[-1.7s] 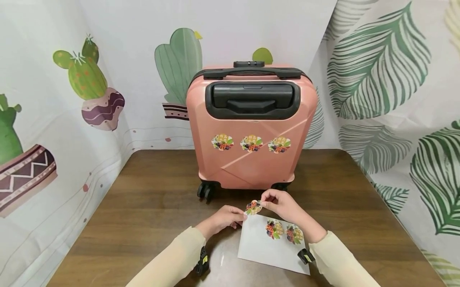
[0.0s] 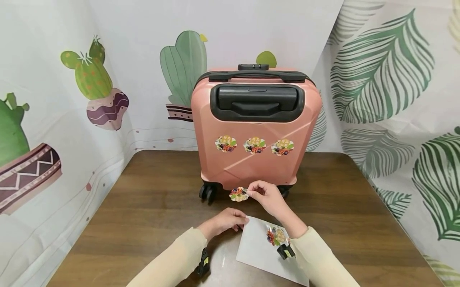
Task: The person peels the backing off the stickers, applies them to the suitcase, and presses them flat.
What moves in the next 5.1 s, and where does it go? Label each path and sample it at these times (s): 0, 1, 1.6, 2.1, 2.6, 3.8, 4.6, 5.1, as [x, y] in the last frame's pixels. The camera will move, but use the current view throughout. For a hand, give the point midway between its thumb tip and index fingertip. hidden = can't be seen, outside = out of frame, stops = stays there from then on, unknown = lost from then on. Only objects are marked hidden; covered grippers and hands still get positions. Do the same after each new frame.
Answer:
oval fruit-pattern sticker: [239, 195] [231, 185] [227, 178] [226, 174] [226, 170] stops
right hand: [249, 193] [242, 184] [238, 178] [236, 175] [234, 172] [233, 167] stops

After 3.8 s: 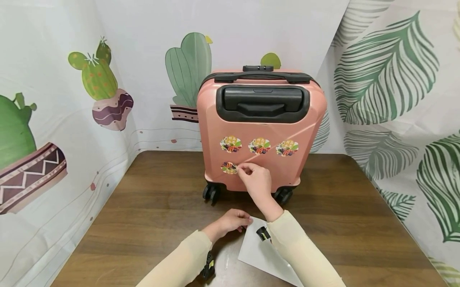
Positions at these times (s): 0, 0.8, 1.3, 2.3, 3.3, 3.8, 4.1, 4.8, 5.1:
right hand: [238, 168] [239, 166] [239, 167] [233, 170] [228, 175] [234, 175] [237, 177] [245, 186] [248, 191]

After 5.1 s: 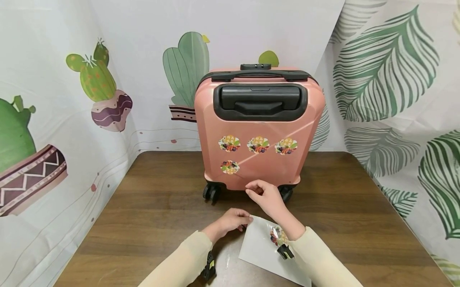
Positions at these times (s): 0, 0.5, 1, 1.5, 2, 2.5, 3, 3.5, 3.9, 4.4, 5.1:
white sticker backing sheet: [272, 250] [273, 250] [274, 250] [273, 250] [274, 250] [274, 249] [276, 249] [275, 251] [271, 251] [264, 249] [256, 247]
oval fruit-pattern sticker: [278, 235] [279, 237] [279, 236] [279, 237] [279, 237] [278, 237] [278, 237] [276, 237] [271, 237] [263, 235] [255, 234]
right hand: [247, 191] [253, 199] [259, 208] [266, 217] [272, 225] [279, 229] [283, 231] [279, 231] [274, 230] [265, 228] [256, 226]

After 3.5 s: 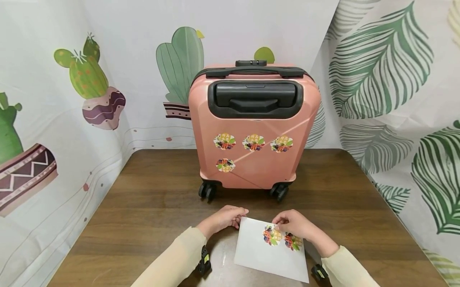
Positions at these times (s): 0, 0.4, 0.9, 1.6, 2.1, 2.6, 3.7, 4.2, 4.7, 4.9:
white sticker backing sheet: [271, 249] [267, 249] [260, 247] [252, 246] [253, 243] stops
oval fruit-pattern sticker: [272, 235] [267, 235] [259, 233] [251, 232] [252, 229] [252, 228] [251, 227] stops
right hand: [275, 229] [270, 228] [261, 226] [252, 224] [252, 221] [252, 221] [252, 219] stops

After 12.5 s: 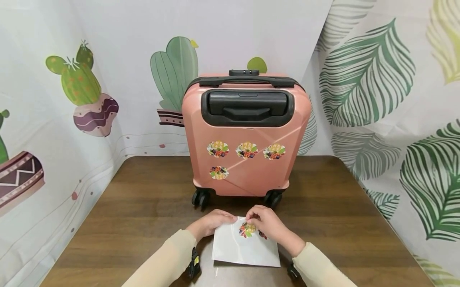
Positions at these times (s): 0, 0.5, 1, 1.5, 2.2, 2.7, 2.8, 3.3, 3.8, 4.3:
right hand: [248, 223] [249, 223] [250, 225] [251, 225] [253, 225] [255, 225] [256, 225] [257, 223] [260, 223] [262, 224]

